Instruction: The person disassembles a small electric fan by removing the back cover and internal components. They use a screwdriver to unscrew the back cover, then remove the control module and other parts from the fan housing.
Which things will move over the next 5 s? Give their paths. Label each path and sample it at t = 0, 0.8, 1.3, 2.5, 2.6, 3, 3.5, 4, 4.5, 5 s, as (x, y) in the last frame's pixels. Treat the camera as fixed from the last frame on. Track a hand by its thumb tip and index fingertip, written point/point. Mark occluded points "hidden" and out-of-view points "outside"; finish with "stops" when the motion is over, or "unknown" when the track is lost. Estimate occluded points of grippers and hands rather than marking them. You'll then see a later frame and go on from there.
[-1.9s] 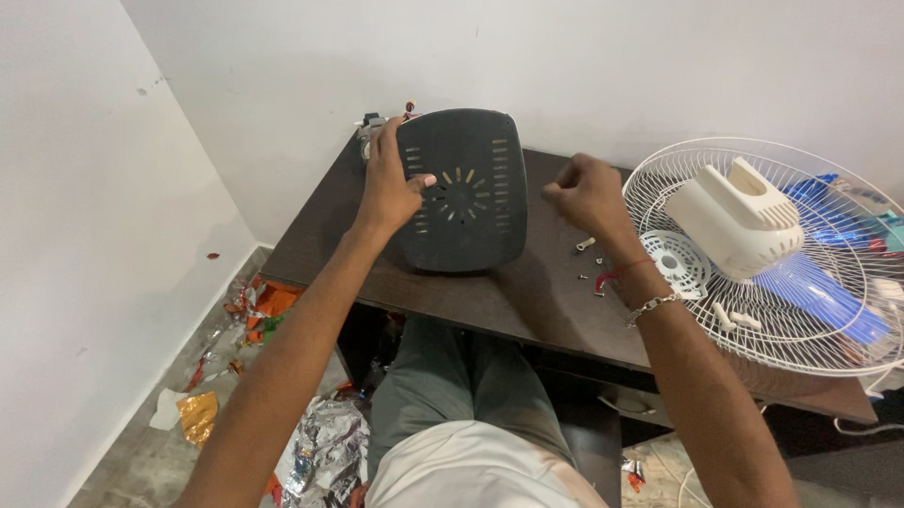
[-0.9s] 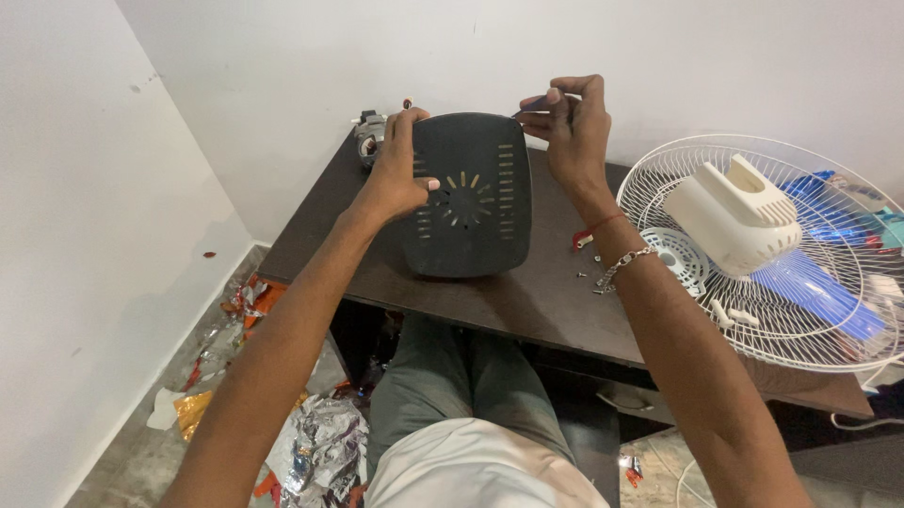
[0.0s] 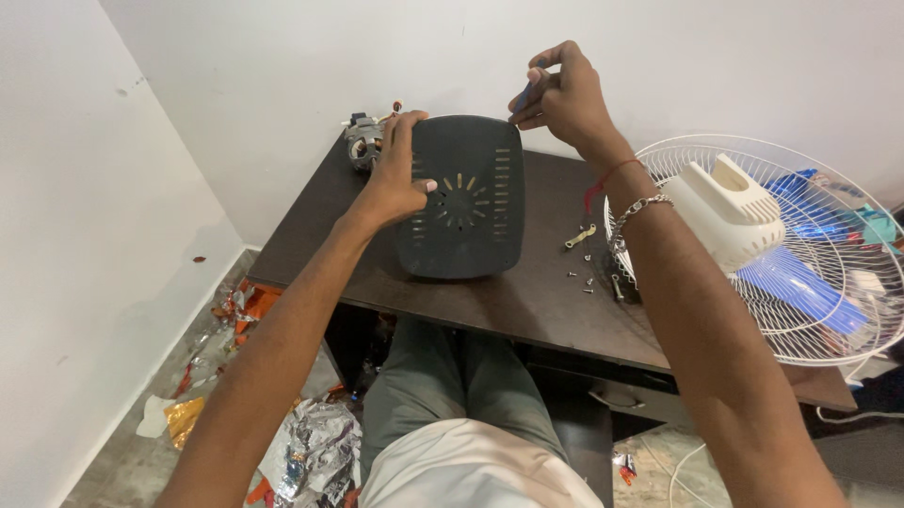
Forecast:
small blue screwdriver: (524, 97) (498, 97) (472, 94) (430, 102) (431, 101) (437, 103) (483, 100) (543, 157) (535, 222) (528, 279)
left hand: (435, 186)/(425, 117) (435, 188)/(422, 116) (442, 189)/(402, 101) (457, 188)/(393, 104) (458, 188)/(401, 109) (452, 182)/(415, 124) (445, 183)/(407, 126) stops
right hand: (534, 67)/(537, 64) (508, 70)/(514, 66) (488, 65)/(488, 72) (434, 68)/(438, 71) (436, 69)/(440, 74) (441, 70)/(445, 75) (491, 76)/(496, 85) (547, 143)/(552, 150) (542, 241)/(551, 240) (534, 292)/(538, 287)

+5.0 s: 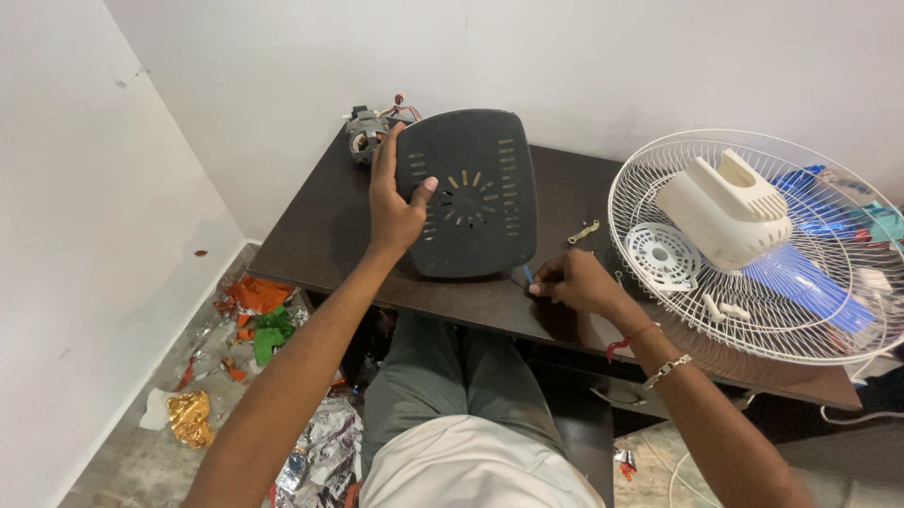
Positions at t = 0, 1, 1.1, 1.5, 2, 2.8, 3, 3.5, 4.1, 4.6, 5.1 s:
black vented cover plate: (468, 195) (474, 186) (473, 186) (454, 181) (455, 186) (573, 179) (592, 170) (583, 166) (608, 175) (634, 130) (586, 136)
small blue screwdriver: (528, 277) (483, 288) (500, 276) (542, 225) (536, 222) (605, 224) (627, 224) (694, 226) (705, 193) (666, 188) (685, 193)
left hand: (442, 179)/(400, 127) (443, 173)/(404, 123) (443, 174)/(404, 120) (420, 164)/(390, 107) (421, 154)/(406, 104) (502, 157)/(480, 127) (504, 166)/(491, 167) (507, 196)/(504, 198) (400, 191)/(369, 171) (392, 190)/(378, 179) (484, 234)/(488, 220)
right hand: (534, 289)/(538, 285) (503, 301)/(504, 304) (524, 292)/(521, 296) (539, 233)/(540, 231) (526, 232)/(522, 238) (657, 207)/(649, 221) (694, 205)/(664, 220) (648, 206)/(642, 218) (675, 179)/(674, 186) (621, 185)/(635, 190) (584, 215)/(602, 213)

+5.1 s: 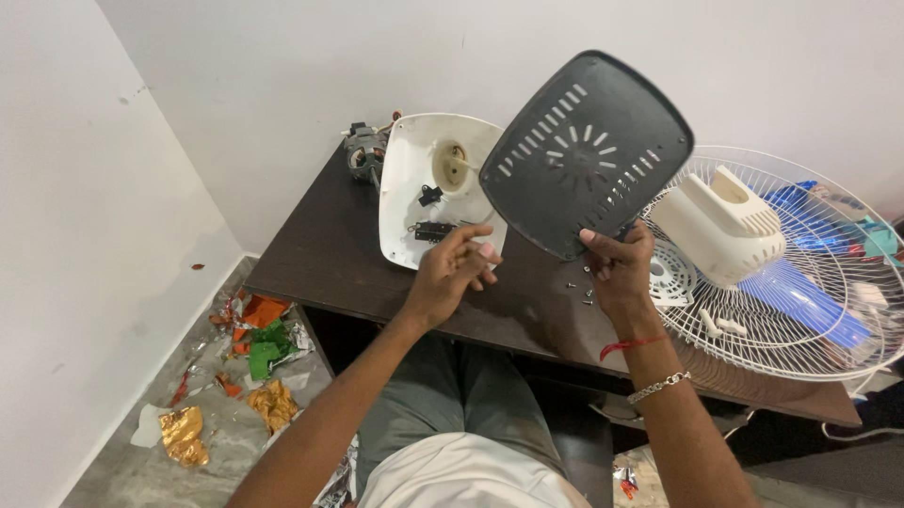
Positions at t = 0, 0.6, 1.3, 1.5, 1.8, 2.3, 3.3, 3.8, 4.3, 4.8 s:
black vented cover plate: (585, 155) (582, 215) (585, 184) (573, 188) (560, 187) (547, 183) (551, 198) stops
small blue screwdriver: (682, 210) (703, 215) hidden hidden hidden hidden hidden hidden hidden hidden
left hand: (485, 250)/(488, 235) (498, 236)/(509, 223) (374, 205)/(387, 219) (375, 205)/(390, 221) stops
right hand: (584, 232)/(602, 229) (686, 202)/(671, 203) (596, 201)/(604, 220) (575, 205)/(583, 217) (561, 202)/(562, 210) (536, 200)/(539, 207) (554, 220)/(540, 223) (525, 249)/(539, 262) (548, 252)/(567, 255) (547, 250)/(564, 254)

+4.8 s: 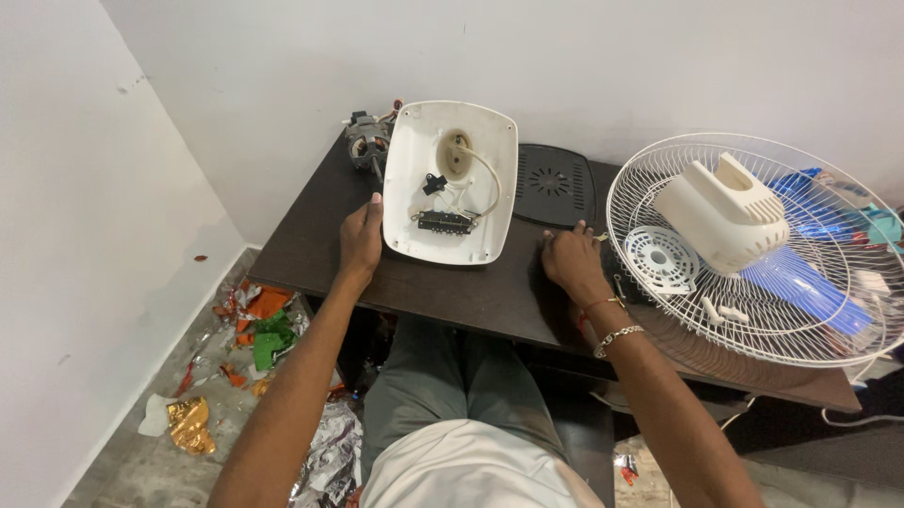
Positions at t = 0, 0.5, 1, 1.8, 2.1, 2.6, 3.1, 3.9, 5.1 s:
white fan base housing: (449, 182) (449, 181) (471, 188) (469, 190) (469, 187) (469, 188) stops
left hand: (377, 195)/(395, 211) (375, 196)/(396, 206) (408, 210)/(407, 231) (453, 241)/(426, 233) (445, 226)/(432, 215) (451, 232)/(433, 224) (453, 236)/(432, 237) (454, 238)/(432, 239) (454, 244)/(435, 240)
right hand: (548, 238)/(565, 242) (554, 205)/(559, 238) (536, 238)/(518, 250) (514, 251)/(523, 221) (514, 242)/(525, 237) (507, 261)/(509, 253) (507, 264)/(500, 251) (506, 263)/(503, 254) (504, 239)/(504, 229)

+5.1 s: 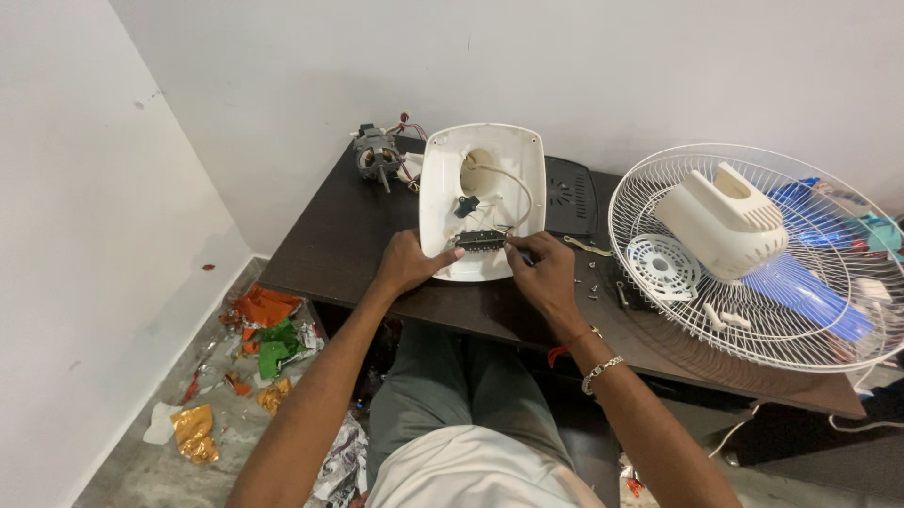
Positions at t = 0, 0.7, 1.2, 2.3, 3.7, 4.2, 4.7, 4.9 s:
left hand: (461, 253)/(442, 249) (460, 250)/(446, 225) (471, 256)/(449, 251) (468, 254)/(435, 256) (467, 253)/(448, 249) stops
right hand: (510, 248)/(511, 239) (523, 243)/(524, 263) (524, 248)/(514, 257) (531, 244)/(520, 256) (525, 239)/(518, 247) (521, 246)/(521, 260) (517, 252)/(522, 265) (523, 250)/(530, 251)

